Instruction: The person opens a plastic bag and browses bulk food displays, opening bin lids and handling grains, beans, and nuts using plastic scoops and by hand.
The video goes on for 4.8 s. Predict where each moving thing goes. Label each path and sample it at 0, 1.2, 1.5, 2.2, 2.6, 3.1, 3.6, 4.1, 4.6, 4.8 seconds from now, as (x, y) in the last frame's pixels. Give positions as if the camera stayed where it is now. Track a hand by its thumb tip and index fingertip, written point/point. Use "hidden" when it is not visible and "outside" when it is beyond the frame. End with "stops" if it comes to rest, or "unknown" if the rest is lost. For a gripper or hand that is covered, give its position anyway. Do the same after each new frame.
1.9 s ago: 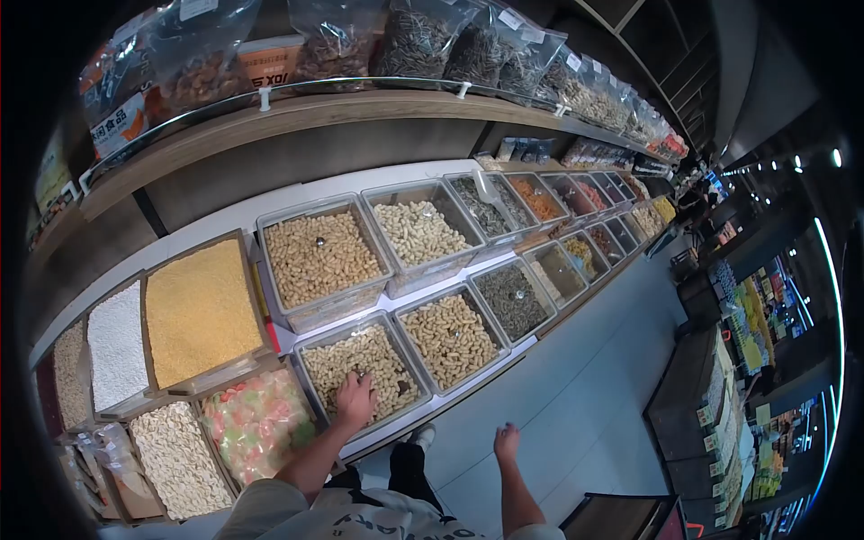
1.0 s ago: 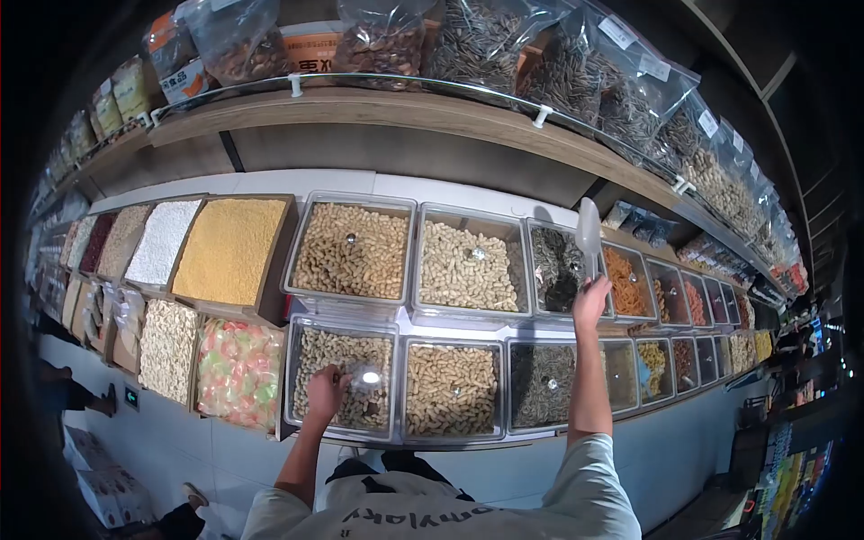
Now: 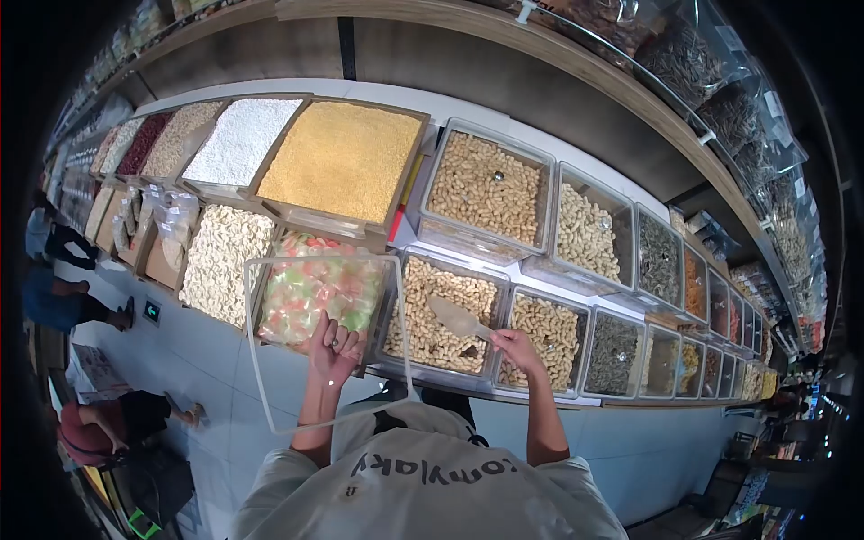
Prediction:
translucent plastic scoop: (462, 321) (471, 303) (418, 308) (474, 329) (475, 358) (429, 354) (460, 347) (570, 407) (602, 404) (620, 391)
clear bin lid with knob: (329, 342) (304, 327) (303, 327) (322, 329) (333, 334) (340, 342) (357, 332) (454, 329) (458, 320) (458, 318)
left hand: (321, 311)/(326, 344) (294, 302)/(297, 333) (289, 302)/(293, 334) (311, 302)/(313, 333) (323, 305)/(323, 338) (334, 311)/(331, 343) (365, 304)/(358, 332) (467, 310)/(452, 317) stops
right hand: (493, 335)/(489, 339) (504, 326)/(499, 332) (442, 340)/(443, 335) (484, 367)/(490, 360) (475, 395)/(483, 385) (444, 388)/(446, 374) (469, 381)/(472, 369) (550, 432)/(541, 435) (572, 432)/(563, 436) (592, 420)/(581, 424)

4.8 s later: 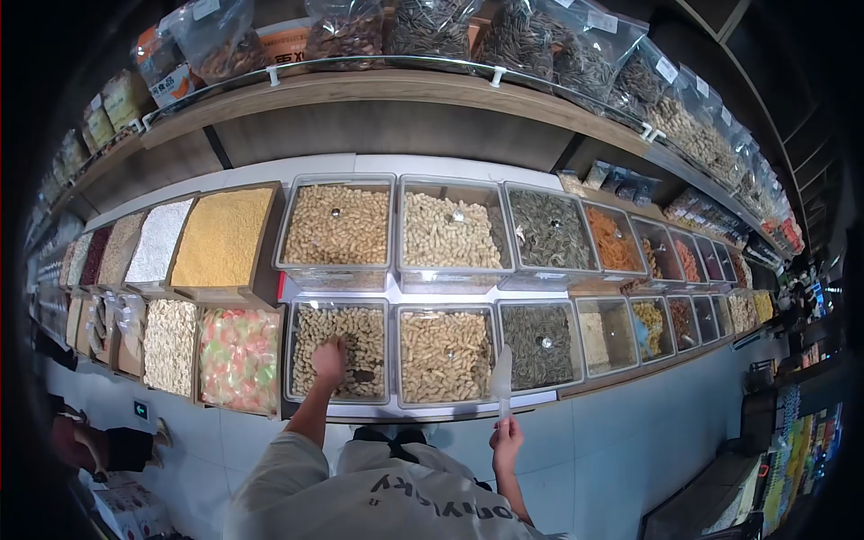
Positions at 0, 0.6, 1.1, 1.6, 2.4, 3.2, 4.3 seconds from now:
translucent plastic scoop: (502, 381) (478, 359) (444, 348) (431, 298) (359, 237) (361, 213) (308, 204)
clear bin lid with knob: (336, 220) (336, 220) (336, 220) (337, 220) (306, 241) (252, 343) (253, 342)
left hand: (341, 339)/(337, 347) (344, 336)/(341, 347) (345, 341)/(339, 347) (330, 228)/(320, 220) (255, 200)/(254, 227) (228, 309)/(228, 335) (224, 312)/(225, 336)
right hand: (506, 418)/(497, 426) (482, 399)/(481, 396) (438, 392)/(447, 383) (420, 348)/(429, 338) (368, 277)/(371, 271) (380, 235)/(377, 236) (330, 220)/(324, 224)

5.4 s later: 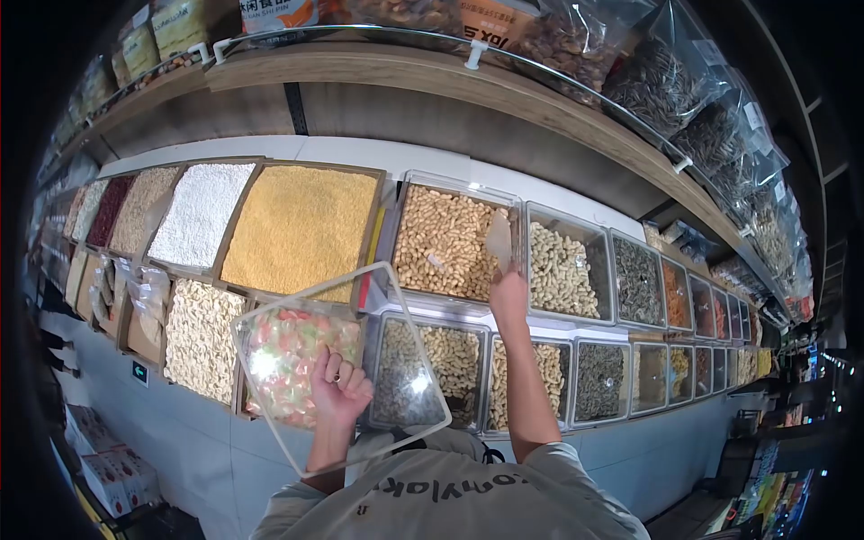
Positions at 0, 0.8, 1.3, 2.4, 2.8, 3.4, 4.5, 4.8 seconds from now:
translucent plastic scoop: (501, 243) (469, 249) (471, 245) (619, 344) (625, 352) (615, 335) (673, 364) (632, 317)
clear bin lid with knob: (343, 370) (340, 367) (329, 369) (461, 223) (469, 232) (465, 239) stops
clear bin lid with knob: (568, 265) (568, 265) (568, 265) (568, 265) (568, 265) (568, 265) (612, 261) (584, 357)
left hand: (323, 347)/(328, 381) (323, 345)/(328, 380) (313, 345)/(320, 379) (498, 215)/(472, 218) (493, 218)/(471, 216) (488, 234)/(465, 238) (612, 244)/(613, 255) (588, 344)/(597, 374)
right hand: (504, 269)/(512, 264) (491, 284)/(483, 278) (485, 277)/(490, 264) (610, 386)/(611, 376) (615, 393)/(616, 383) (608, 380)/(611, 369) (670, 403)/(670, 392) (639, 352)/(637, 343)

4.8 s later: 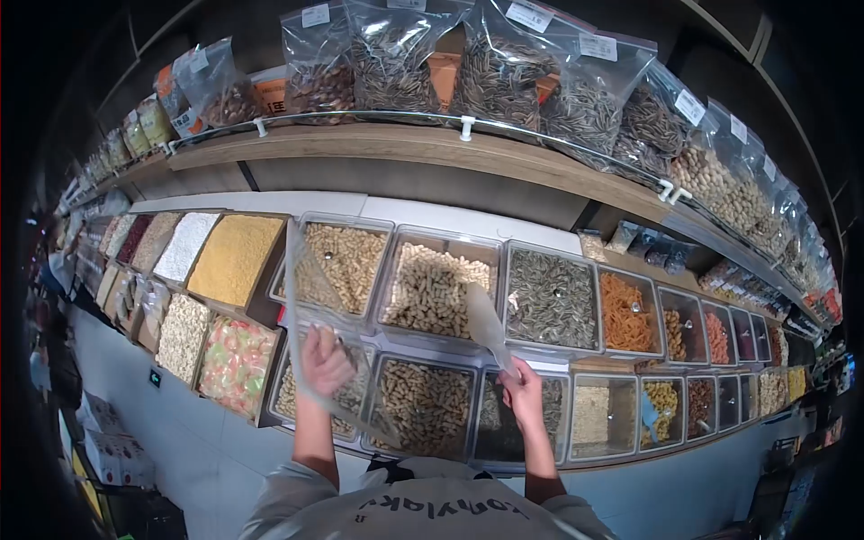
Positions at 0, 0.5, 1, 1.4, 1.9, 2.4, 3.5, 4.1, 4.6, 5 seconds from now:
translucent plastic scoop: (489, 329) (453, 289) (425, 305) (429, 263) (439, 293) (440, 299) (551, 337) (588, 357) (573, 344) (571, 355)
clear bin lid with knob: (331, 344) (294, 396) (297, 379) (291, 384) (294, 378) (298, 378) (437, 290) (449, 282) (444, 282) (441, 281)
left hand: (309, 324)/(319, 356) (261, 395)/(288, 418) (268, 363)/(288, 389) (263, 369)/(281, 389) (266, 360)/(287, 384) (274, 361)/(296, 386) (435, 270)/(436, 278) (448, 268)/(448, 271) stops
right hand: (502, 372)/(503, 362) (477, 310)/(473, 317) (451, 333)/(453, 324) (447, 290)/(444, 300) (465, 318)/(459, 328) (462, 329)/(455, 334) (557, 381)/(550, 380) (590, 401)/(584, 398) (578, 391)/(570, 387) (576, 402)/(569, 398)

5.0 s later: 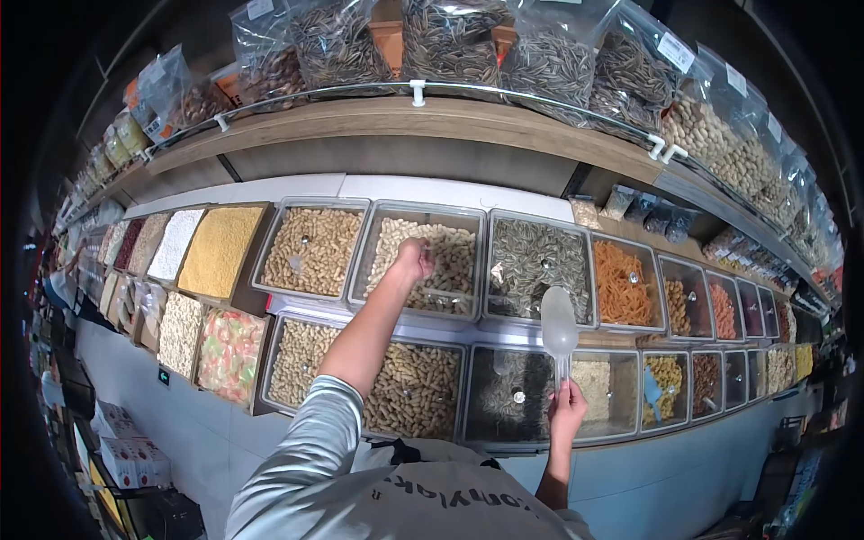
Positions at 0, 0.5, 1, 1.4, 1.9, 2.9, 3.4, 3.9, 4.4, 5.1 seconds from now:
translucent plastic scoop: (559, 332) (552, 330) (505, 379) (508, 433) (441, 434) (428, 399) (426, 400) (429, 426) (411, 393) (398, 378)
clear bin lid with knob: (413, 389) (413, 389) (413, 389) (410, 389) (327, 415) (270, 415) (270, 415) (278, 414) (280, 413) (273, 414)
left hand: (423, 241)/(425, 243) (423, 243)/(426, 240) (395, 398)/(399, 391) (411, 378)/(405, 390) (312, 413)/(297, 428) (255, 410)/(250, 428) (255, 410)/(251, 428) (264, 408)/(258, 427) (267, 408)/(262, 427) (259, 409)/(256, 429)
right hand: (564, 383)/(557, 379) (559, 386)/(552, 380) (517, 431)/(515, 425) (494, 485)/(495, 476) (422, 472)/(425, 470) (418, 429)/(428, 424) (418, 434)/(429, 428) (414, 456)/(428, 452) (412, 427)/(424, 422) (390, 413)/(395, 412)

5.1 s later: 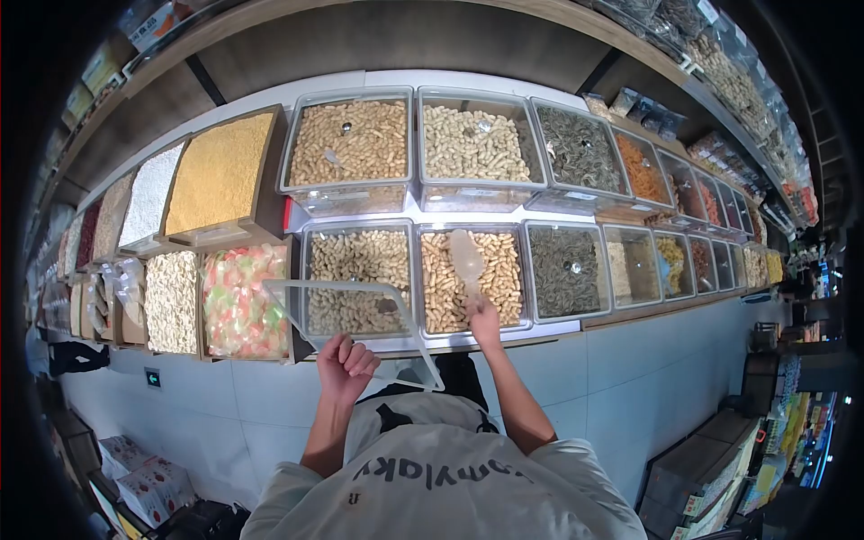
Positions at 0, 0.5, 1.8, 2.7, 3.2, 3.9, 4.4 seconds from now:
translucent plastic scoop: (468, 263) (485, 293) (562, 337) (641, 376) (640, 363) (647, 320) (580, 271)
clear bin lid with knob: (354, 335) (351, 335) (460, 309) (481, 279) stops
clear bin lid with knob: (568, 270) (568, 270) (568, 270) (568, 270) (571, 269) (579, 271) (509, 290)
left hand: (339, 333)/(339, 362) (338, 332)/(338, 362) (456, 294)/(448, 309) (475, 264)/(476, 269) (591, 257)/(589, 262) (589, 256)/(593, 266) (520, 280)/(528, 295)
right hand: (468, 303)/(470, 302) (491, 334)/(499, 327) (545, 377)/(549, 369) (625, 400)/(627, 395) (623, 393)/(626, 388) (637, 351)/(636, 347) (585, 302)/(585, 298)

